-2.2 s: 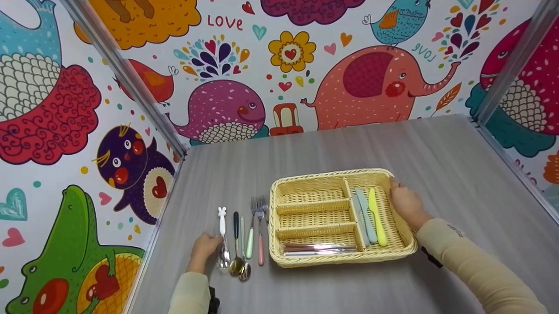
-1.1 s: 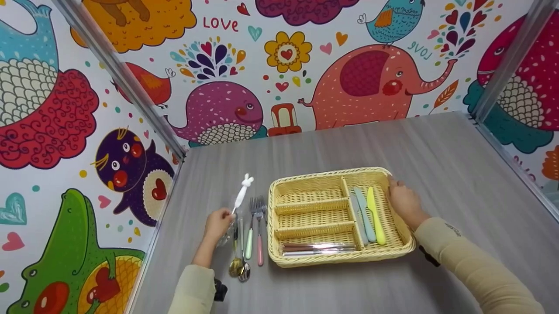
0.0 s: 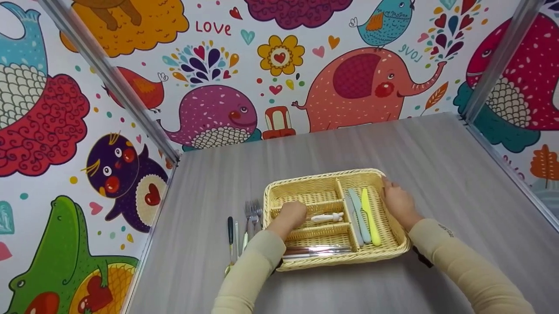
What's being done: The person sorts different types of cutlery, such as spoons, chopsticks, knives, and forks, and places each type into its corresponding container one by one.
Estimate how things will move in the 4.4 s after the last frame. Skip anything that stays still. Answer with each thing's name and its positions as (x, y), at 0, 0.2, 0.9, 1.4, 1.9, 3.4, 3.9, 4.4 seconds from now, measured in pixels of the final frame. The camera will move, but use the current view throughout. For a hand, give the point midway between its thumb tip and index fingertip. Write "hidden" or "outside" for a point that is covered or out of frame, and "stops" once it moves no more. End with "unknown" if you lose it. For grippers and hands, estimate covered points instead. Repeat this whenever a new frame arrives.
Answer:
dark-handled gold spoon: (231, 247) (231, 247) (231, 247) (231, 247) (229, 249) hidden (265, 196) (315, 213)
left hand: (301, 222) (304, 226) (297, 207) (225, 244) (229, 263) unknown

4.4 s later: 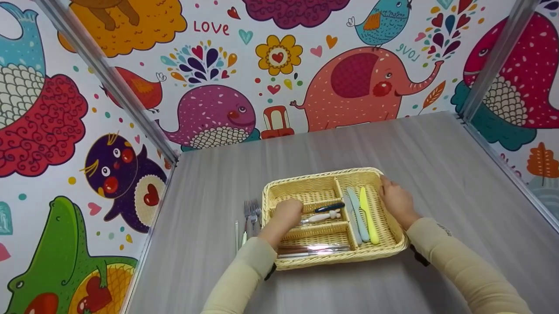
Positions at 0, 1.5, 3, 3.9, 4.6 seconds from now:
dark-handled gold spoon: (313, 211) (309, 223) (303, 223) stops
pale green-handled silver spoon: (237, 242) (237, 242) (238, 252) (233, 227) (300, 204)
left hand: (296, 219) (296, 230) (236, 257) (231, 233) (298, 208)

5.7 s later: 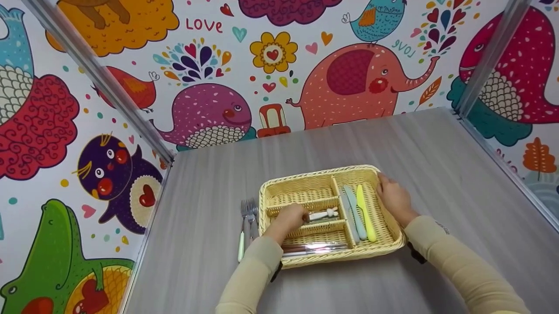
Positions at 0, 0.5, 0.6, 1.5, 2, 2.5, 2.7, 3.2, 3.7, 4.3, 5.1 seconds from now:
green-handled fork: (242, 231) (242, 231) (242, 231) (242, 231) (239, 231) (240, 204) (261, 188) (297, 187) (297, 196) (298, 199) hidden
left hand: (306, 225) (303, 214) (295, 204) (240, 246) (238, 246) (241, 218) (257, 201) (286, 191) (287, 200) (286, 202) (237, 207)

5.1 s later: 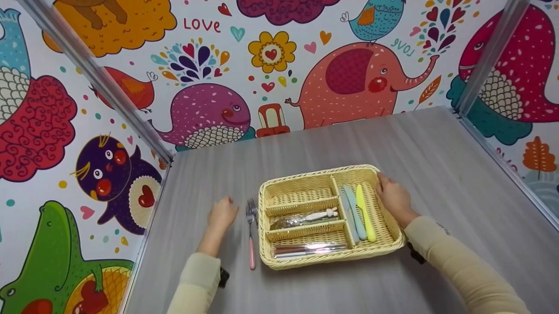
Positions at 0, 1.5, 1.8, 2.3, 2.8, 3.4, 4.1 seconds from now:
pink-handled fork: (251, 237) (246, 187) (272, 177) (297, 193) (296, 198) stops
left hand: (236, 207) (245, 196) (271, 183) (294, 195) (290, 204) (276, 185) (251, 229)

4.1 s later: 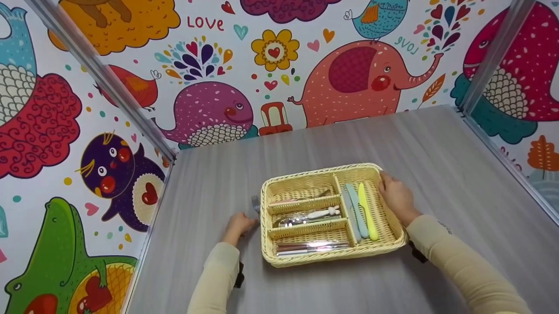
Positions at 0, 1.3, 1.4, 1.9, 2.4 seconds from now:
blue-handled fork: (259, 216) (237, 197) (236, 193) (251, 173) (289, 176)
left hand: (253, 226) (235, 199) (237, 194) (259, 173) (295, 180)

